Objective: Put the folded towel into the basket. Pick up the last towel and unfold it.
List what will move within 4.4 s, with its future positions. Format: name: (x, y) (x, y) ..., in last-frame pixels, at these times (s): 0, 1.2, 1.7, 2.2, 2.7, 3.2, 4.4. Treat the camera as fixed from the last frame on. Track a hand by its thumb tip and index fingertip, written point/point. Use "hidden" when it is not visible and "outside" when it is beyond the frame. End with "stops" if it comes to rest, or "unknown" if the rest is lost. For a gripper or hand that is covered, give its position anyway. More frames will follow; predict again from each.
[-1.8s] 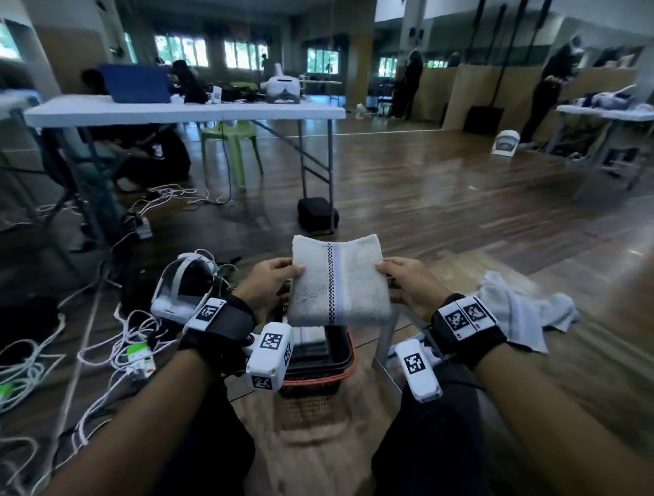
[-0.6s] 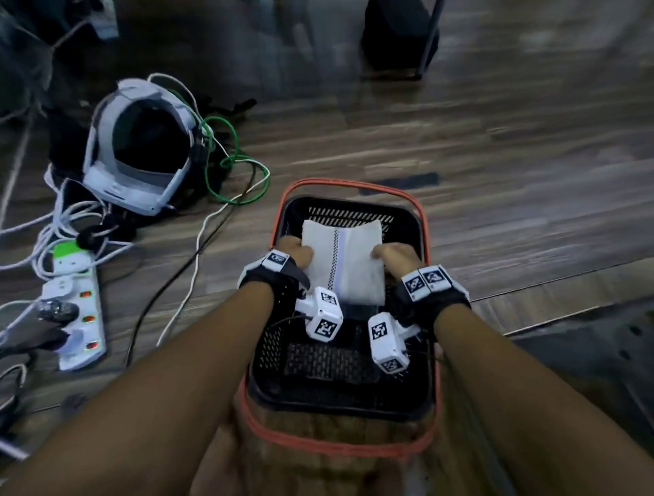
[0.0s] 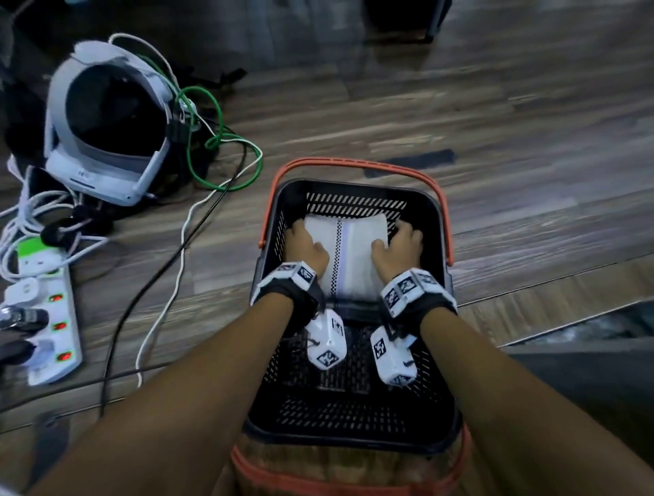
left hand: (315, 243)/(302, 224) (378, 264)/(334, 260) unknown
right hand: (379, 243)/(392, 230) (465, 341)/(487, 341) unknown

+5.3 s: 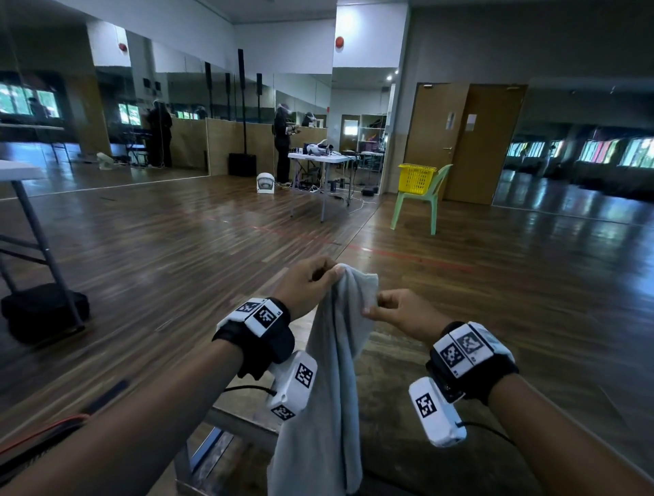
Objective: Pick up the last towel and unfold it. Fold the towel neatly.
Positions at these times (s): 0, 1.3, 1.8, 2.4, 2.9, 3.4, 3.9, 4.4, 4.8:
white towel with checkered stripe: (327, 378) (364, 336) (436, 229) (409, 270) (390, 358) (384, 418) (391, 395) stops
left hand: (344, 267)/(339, 279) (287, 174)/(289, 175) outside (323, 124)/(320, 123) (325, 241)/(325, 240) (313, 411)/(312, 410) (331, 382)/(329, 384) (329, 386)/(326, 387) (322, 407)/(325, 406)
right hand: (362, 311)/(359, 309) (509, 239)/(498, 240) outside (532, 153)/(540, 148) (486, 258)/(486, 259) (458, 457)/(454, 460) (459, 405)/(458, 413) (484, 426)/(475, 420) (476, 454)/(465, 450)

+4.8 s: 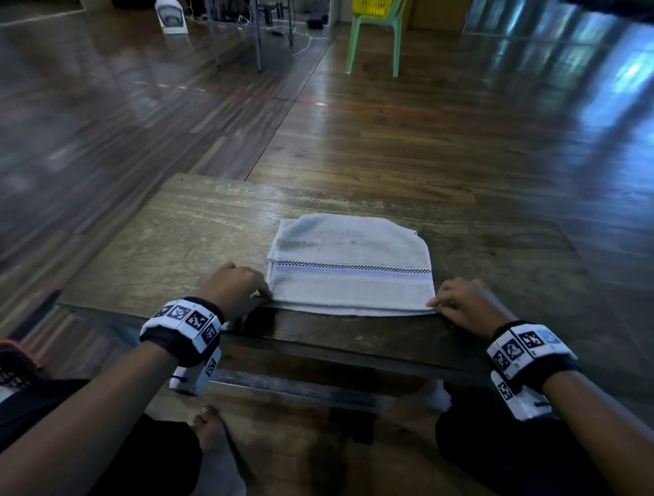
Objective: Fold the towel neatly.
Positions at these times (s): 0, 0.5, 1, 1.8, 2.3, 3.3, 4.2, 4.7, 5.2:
white towel with checkered stripe: (350, 265) (351, 265) (351, 269) (350, 266) (350, 267) (350, 262) (356, 242) (390, 254) (365, 315)
left hand: (270, 294)/(275, 292) (271, 309)/(276, 297) (269, 305)/(274, 296) (272, 296)/(274, 288) (272, 293)/(272, 287) (271, 292)/(271, 284) (221, 145)/(228, 144) (124, 66)/(163, 97) (237, 190)/(237, 192)
right hand: (437, 309)/(426, 306) (434, 306)/(424, 300) (436, 312)/(426, 304) (429, 306)/(424, 292) (426, 308)/(423, 303) (437, 309)/(434, 308) (523, 191)/(515, 176) outside (508, 216)/(507, 213)

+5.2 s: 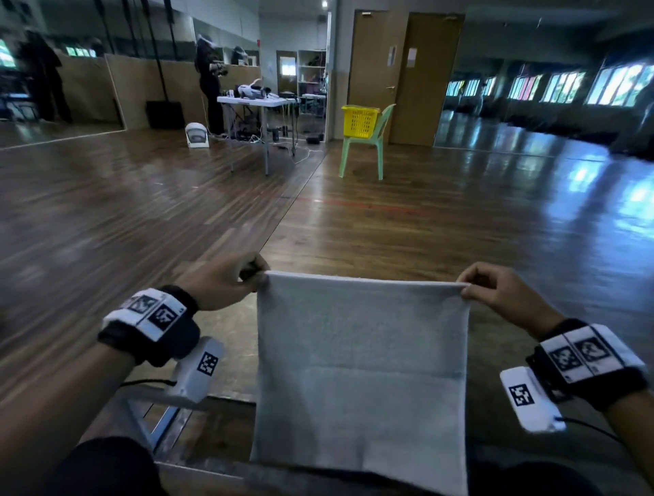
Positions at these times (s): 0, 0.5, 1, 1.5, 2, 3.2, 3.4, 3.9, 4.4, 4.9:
white towel with checkered stripe: (361, 373) (347, 392) (347, 390) (349, 355) (352, 365) (356, 351) (357, 380) (352, 383) (355, 383) (359, 385)
left hand: (265, 275)/(264, 277) (268, 352)/(268, 346) (269, 375)/(270, 375) (282, 328)/(284, 326) (280, 382)/(280, 380) (272, 331)/(275, 329) (273, 333)/(271, 336) (285, 340)/(286, 336) (298, 343)/(300, 341) (329, 353)/(338, 335)
right hand: (462, 293)/(460, 291) (420, 361)/(421, 360) (412, 384)/(411, 384) (429, 338)/(423, 333) (432, 399)/(425, 395) (444, 348)/(439, 347) (439, 339)/(436, 347) (418, 348)/(412, 349) (411, 352)/(411, 351) (383, 345)/(378, 328)

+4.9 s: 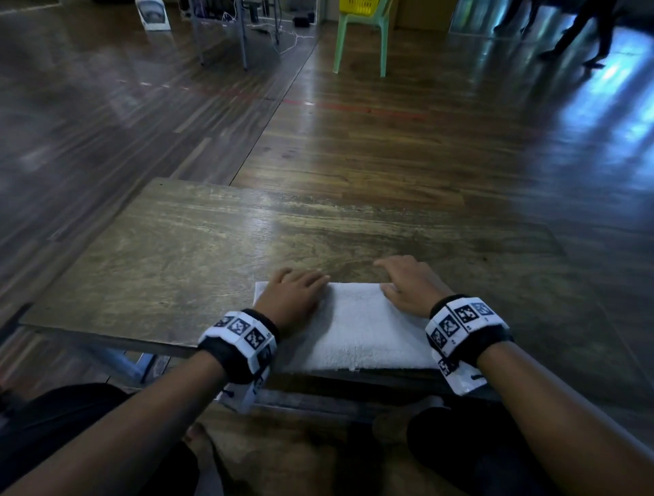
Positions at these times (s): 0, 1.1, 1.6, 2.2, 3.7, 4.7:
white towel with checkered stripe: (353, 327) (350, 324) (306, 305) (306, 304) (318, 309) (317, 326)
left hand: (317, 294)/(328, 272) (335, 339)/(336, 307) (313, 316)/(323, 299) (368, 397)/(368, 367) (275, 294)/(266, 300) (262, 293)/(258, 293)
right hand: (382, 282)/(377, 261) (410, 299)/(413, 273) (393, 294)/(389, 287) (394, 300)/(394, 293) (332, 250)/(330, 247) (323, 276)/(324, 277)

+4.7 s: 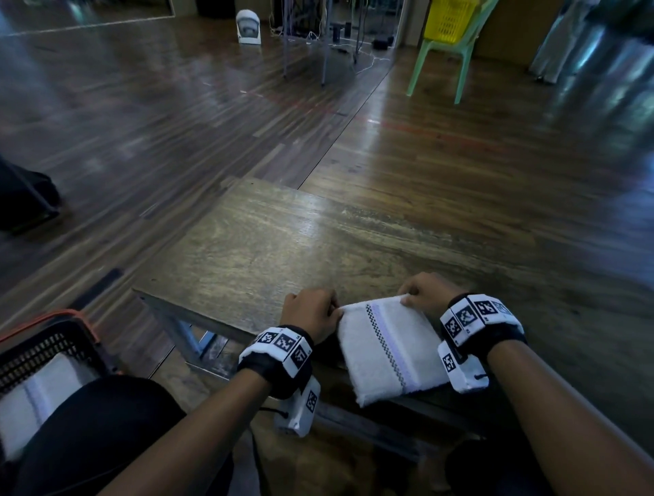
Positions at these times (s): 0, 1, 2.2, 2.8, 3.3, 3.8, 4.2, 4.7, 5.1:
white towel with checkered stripe: (390, 348) (392, 361) (395, 358) (395, 361) (393, 355) (393, 355) (391, 355) (392, 348) (404, 362)
left hand: (342, 304)/(337, 302) (359, 311)/(358, 310) (370, 308)/(371, 305) (380, 320)/(384, 318) (392, 335)/(385, 302) (348, 301)/(334, 282) (358, 332)/(332, 337) (358, 326)/(344, 331) (368, 339)/(365, 336)
right hand: (401, 298)/(400, 299) (418, 325)/(418, 317) (422, 319)/(426, 317) (421, 329)/(418, 323) (410, 333)/(410, 306) (438, 319)/(444, 294) (431, 332)/(442, 357) (426, 339)/(431, 349) (449, 358)/(441, 353)

